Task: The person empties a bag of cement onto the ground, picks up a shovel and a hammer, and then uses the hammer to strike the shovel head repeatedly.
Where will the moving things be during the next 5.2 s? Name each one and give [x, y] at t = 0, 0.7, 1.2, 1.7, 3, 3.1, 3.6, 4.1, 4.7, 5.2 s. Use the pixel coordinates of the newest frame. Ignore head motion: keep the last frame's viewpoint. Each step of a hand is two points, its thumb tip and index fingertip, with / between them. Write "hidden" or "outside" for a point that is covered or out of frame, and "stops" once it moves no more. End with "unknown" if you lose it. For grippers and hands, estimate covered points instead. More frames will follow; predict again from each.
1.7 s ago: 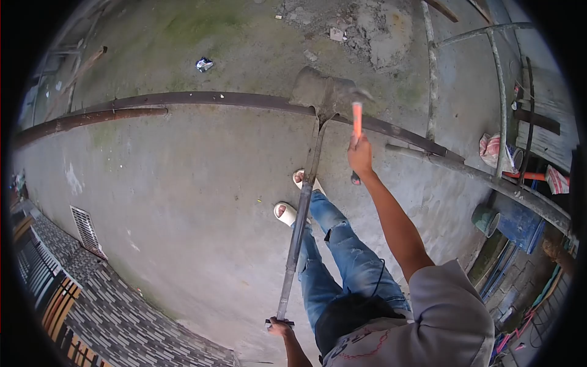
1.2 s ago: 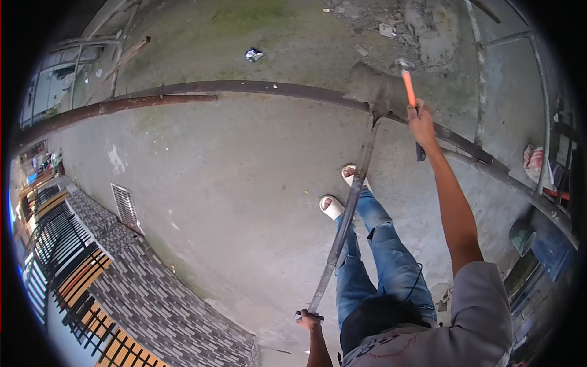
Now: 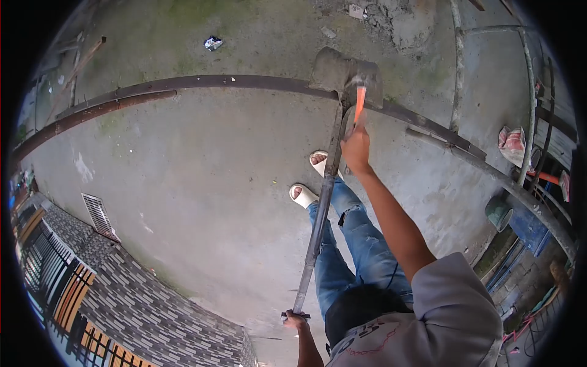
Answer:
cement-crusted metal shovel: [328, 179] [325, 180] [326, 182] [327, 182] [321, 204] [321, 192] [321, 182] [327, 157] [334, 156] [339, 158]
orange-handled claw hammer: [358, 112] [357, 132] [359, 106] [356, 130] [368, 117] [362, 121] [351, 142] [392, 99] [365, 73] [364, 79]
left hand: [287, 310]/[290, 314] [289, 307]/[292, 309] [288, 308]/[293, 311] [287, 308]/[290, 311] [273, 331]/[266, 332] [278, 325]/[267, 325] [241, 322]/[259, 313] [257, 307]/[262, 310] [262, 297]/[266, 298] [263, 293]/[267, 295]
right hand: [350, 131]/[366, 111] [352, 146]/[365, 130] [345, 130]/[364, 111] [351, 147]/[362, 129] [336, 130]/[335, 126] [330, 131]/[329, 128] [330, 147]/[324, 145] [391, 110]/[392, 111] [367, 90]/[370, 84] [370, 94]/[374, 87]

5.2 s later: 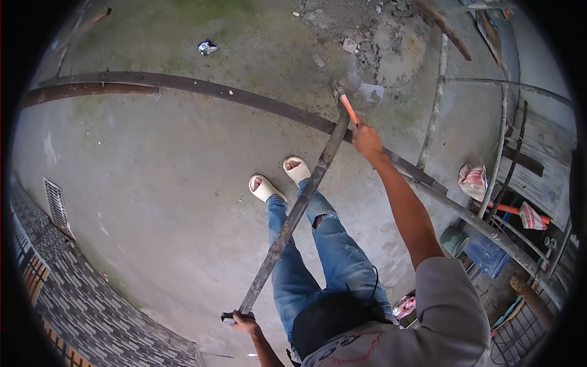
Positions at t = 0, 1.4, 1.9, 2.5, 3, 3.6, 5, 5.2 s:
cement-crusted metal shovel: [312, 184] [311, 183] [311, 182] [313, 180] [315, 186] [311, 209] [323, 175] [324, 173]
orange-handled claw hammer: [353, 116] [392, 113] [376, 119] [373, 109] [366, 124] [353, 138] [357, 105] [352, 116]
left hand: [231, 311]/[234, 314] [230, 315]/[233, 318] [228, 310]/[231, 313] [236, 316]/[236, 318] [242, 318]/[247, 320] [253, 298]/[229, 299] [308, 233]/[297, 233] [309, 230]/[298, 230]
right hand: [356, 130]/[361, 124] [383, 121]/[387, 123] [372, 132]/[379, 133] [372, 122]/[373, 124] [355, 134]/[365, 140] [331, 148]/[341, 147] [357, 120]/[360, 118] [355, 130]/[358, 133]

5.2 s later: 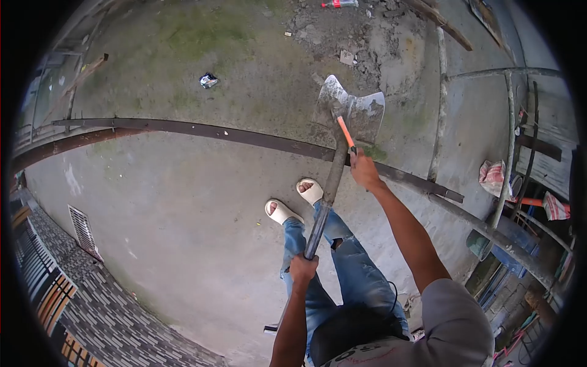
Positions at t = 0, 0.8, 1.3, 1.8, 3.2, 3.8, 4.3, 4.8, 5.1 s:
cement-crusted metal shovel: [328, 197] [329, 199] [329, 201] [329, 200] [333, 199] [331, 199] [329, 200] [325, 201] [325, 209]
orange-handled claw hammer: [349, 139] [374, 117] [363, 140] [362, 147] [379, 133] [384, 117] [385, 145] [401, 200] [399, 227]
left hand: [316, 254]/[306, 255] [315, 258]/[307, 258] [316, 257]/[308, 258] [316, 257]/[307, 257] [317, 258]/[309, 257] [315, 259]/[308, 258] [314, 258]/[306, 258] [309, 278]/[302, 280] [308, 278]/[304, 278]
right hand: [352, 153]/[357, 155] [375, 131]/[378, 137] [362, 150]/[365, 159] [361, 158]/[365, 164] [380, 145]/[386, 148] [382, 129]/[388, 135] [385, 158]/[387, 163] [393, 210]/[392, 216] [389, 237]/[389, 241]

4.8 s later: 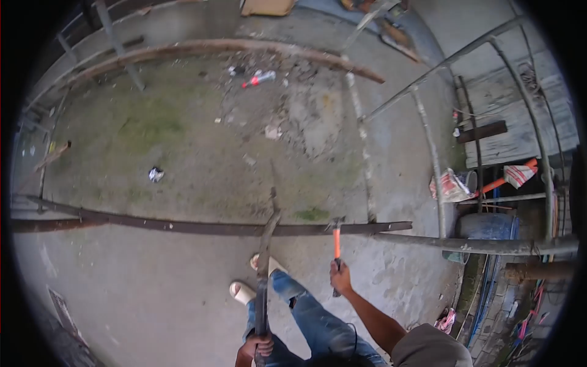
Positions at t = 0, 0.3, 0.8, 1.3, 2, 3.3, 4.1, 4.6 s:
cement-crusted metal shovel: [263, 271] [263, 277] [276, 329] [269, 334] [264, 314] stops
orange-handled claw hammer: [338, 251] [344, 275] [356, 316] [343, 309] [288, 266] stops
left hand: [267, 339]/[262, 342] [267, 339]/[263, 340] outside outside [267, 340]/[265, 347] [270, 339]/[267, 347] stops
right hand: [332, 262]/[333, 267] [338, 286]/[339, 290] [351, 327]/[352, 331] [340, 321]/[342, 320] [291, 281]/[294, 275] [293, 267]/[297, 264] [290, 273]/[292, 266] [292, 273]/[293, 268]

